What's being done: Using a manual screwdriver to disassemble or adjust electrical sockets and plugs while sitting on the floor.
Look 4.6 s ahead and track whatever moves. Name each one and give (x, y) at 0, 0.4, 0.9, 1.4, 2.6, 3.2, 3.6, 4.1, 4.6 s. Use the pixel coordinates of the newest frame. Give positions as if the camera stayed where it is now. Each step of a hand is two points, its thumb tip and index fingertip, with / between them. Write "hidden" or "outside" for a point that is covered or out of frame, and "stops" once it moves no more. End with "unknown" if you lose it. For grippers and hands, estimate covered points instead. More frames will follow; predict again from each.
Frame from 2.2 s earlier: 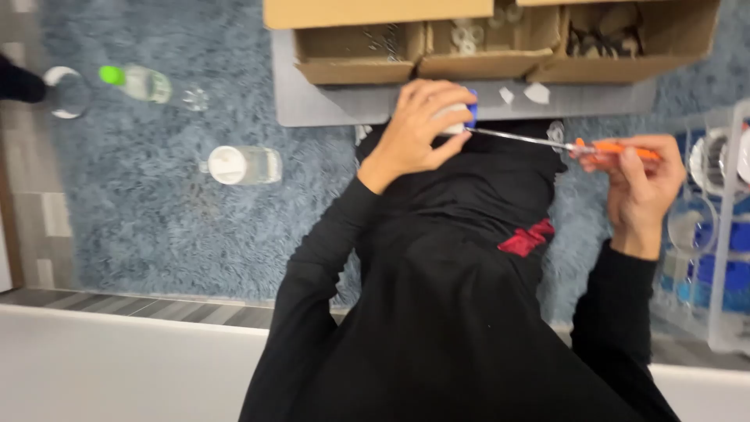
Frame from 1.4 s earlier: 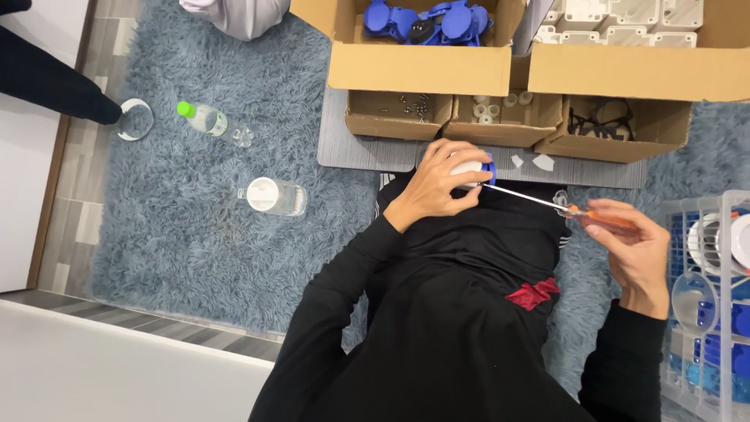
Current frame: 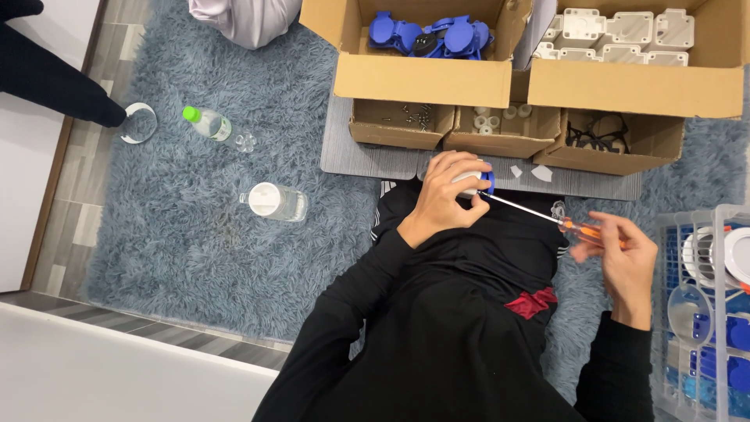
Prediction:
right hand: (604, 223)/(593, 215) (591, 244)/(608, 220) (597, 236)/(602, 226) (612, 224)/(597, 217) (605, 224)/(596, 220) (613, 221)/(602, 213) (601, 240)/(612, 219) (600, 231)/(605, 218) (605, 223)/(603, 220)

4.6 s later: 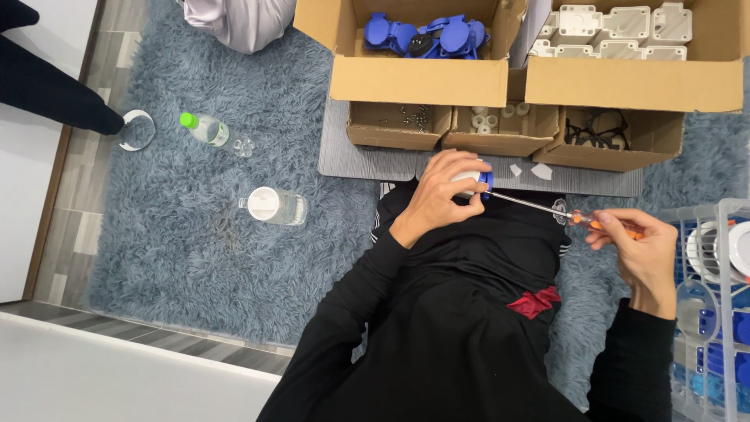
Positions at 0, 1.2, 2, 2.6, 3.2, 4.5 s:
orange-handled screwdriver: (566, 215) (566, 225) (474, 259) stops
blue flip-lid socket with black back: (485, 181) (486, 166) (486, 169) (484, 164) (486, 172) (484, 173)
white square socket base: (466, 182) (464, 167) (465, 168) (462, 165) (463, 173) (471, 171)
left hand: (476, 194)/(480, 191) (482, 195)/(489, 193) (480, 188)/(484, 185) (483, 182)/(484, 183) (419, 129)/(419, 127) (477, 193)/(496, 172)
right hand: (602, 217)/(600, 213) (601, 246)/(610, 232) (494, 276)/(488, 259) (487, 276)/(481, 254) stops

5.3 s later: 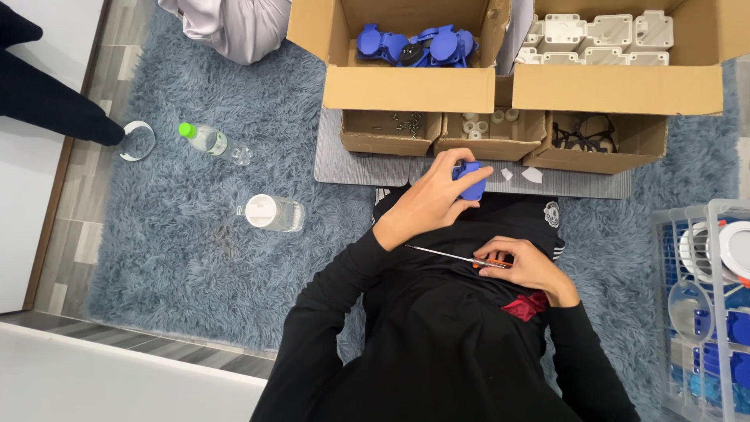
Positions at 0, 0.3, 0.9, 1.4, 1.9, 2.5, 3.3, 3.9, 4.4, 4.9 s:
orange-handled screwdriver: (471, 260) (471, 260) (471, 261) (471, 260) (472, 261) (484, 266) (484, 266) (470, 264) (527, 243) (504, 221)
blue flip-lid socket with black back: (471, 182) (466, 180) (465, 176) (464, 193) (468, 215) (483, 237) (455, 220) (433, 209) (422, 193) (426, 198)
left hand: (478, 202)/(489, 169) (475, 204)/(485, 171) (474, 202)/(482, 167) (476, 212)/(483, 190) (484, 232)/(475, 215) (493, 260)/(489, 236) (468, 245)/(450, 217) (438, 214)/(431, 199) (401, 180)/(423, 178) (413, 183)/(428, 182)
right hand: (482, 277)/(479, 259) (482, 277)/(479, 259) (482, 277)/(479, 260) (482, 277)/(477, 259) (484, 273)/(481, 253) (505, 224)/(498, 223) (638, 154)/(635, 145) (495, 280)/(492, 265) (558, 267)/(556, 243) (551, 243)/(559, 225)

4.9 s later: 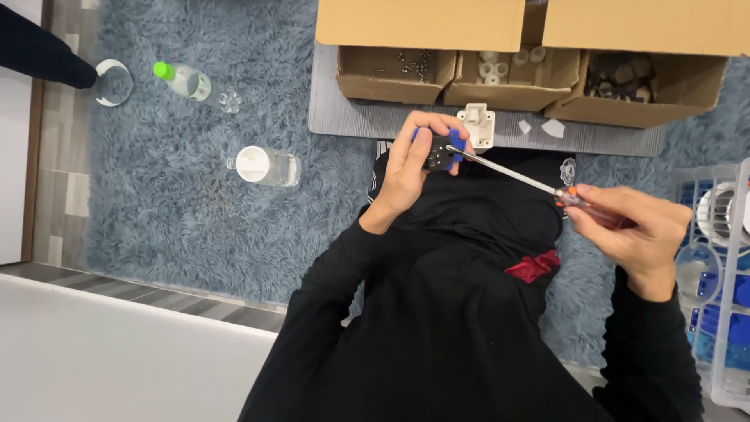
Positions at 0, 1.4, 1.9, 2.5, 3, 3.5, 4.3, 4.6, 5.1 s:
orange-handled screwdriver: (541, 186) (532, 203) (534, 204) (541, 197) (532, 197) (543, 194) (533, 203) stops
left hand: (425, 132)/(442, 132) (435, 137)/(446, 143) (435, 138)/(446, 146) (433, 126)/(446, 135) (420, 120)/(434, 126) (436, 117)/(448, 128) (428, 124)/(444, 130) (427, 119)/(442, 124) (432, 118)/(446, 126)
right hand: (574, 205)/(587, 186) (547, 223)/(546, 201) (549, 222)/(548, 200) (549, 206)/(556, 187) (542, 213)/(549, 188) (556, 194)/(564, 179) (535, 216)/(542, 186) (539, 209)/(549, 185) (542, 209)/(552, 187)

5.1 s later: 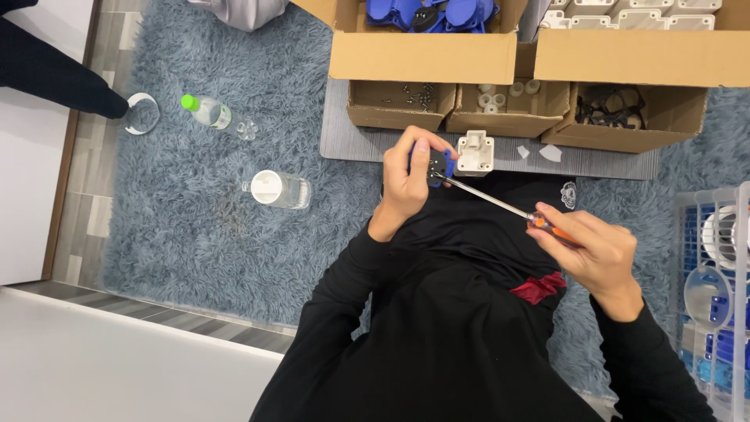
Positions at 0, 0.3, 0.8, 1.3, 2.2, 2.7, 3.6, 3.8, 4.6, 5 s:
orange-handled screwdriver: (518, 212) (516, 211) (515, 210) (516, 208) (506, 216) (493, 230) (490, 245) stops
blue flip-lid socket with black back: (437, 166) (436, 165) (437, 159) (438, 158) (436, 168) (411, 161) (463, 211) (475, 215) (482, 229) (486, 228)
left hand: (428, 143)/(440, 149) (427, 136)/(442, 148) (425, 133)/(441, 141) (429, 130)/(444, 141) (426, 146)/(444, 157) (404, 138)/(422, 145) (455, 185)/(479, 189) (472, 199)/(498, 198) (472, 209)/(495, 231) (478, 212)/(498, 234)
right hand: (537, 226)/(544, 204) (535, 221)/(542, 205) (535, 226)/(545, 204) (536, 224)/(544, 204) (526, 245)/(526, 215) (512, 246)/(510, 229) (476, 236)/(491, 198) (457, 232)/(480, 191) (514, 218)/(494, 216) (522, 204)/(500, 222)

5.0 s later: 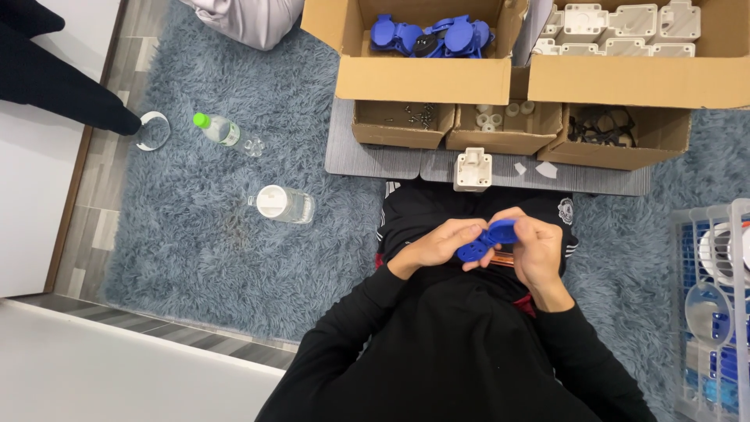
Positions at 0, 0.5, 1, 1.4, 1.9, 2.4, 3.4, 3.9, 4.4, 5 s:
blue flip-lid socket with black back: (484, 240) (474, 239) (468, 220) (475, 233) (513, 212) (560, 203) (483, 203) (504, 218) (501, 228) (489, 224)
left hand: (476, 225)/(496, 247) (465, 222)/(487, 221) (479, 239)/(480, 204) (490, 252)/(492, 213) (520, 230)/(522, 190) (574, 224)/(575, 183) (468, 203)/(479, 176) (499, 234)/(503, 193) (500, 247)/(500, 208) (487, 227)/(492, 201)
right hand: (519, 218)/(498, 235) (457, 256)/(484, 215) (469, 252)/(495, 206) (494, 229)/(492, 212) (531, 221)/(539, 207) (580, 208)/(576, 191) (495, 220)/(503, 209) (522, 230)/(528, 210) (521, 241)/(523, 208) (499, 241)/(503, 226)

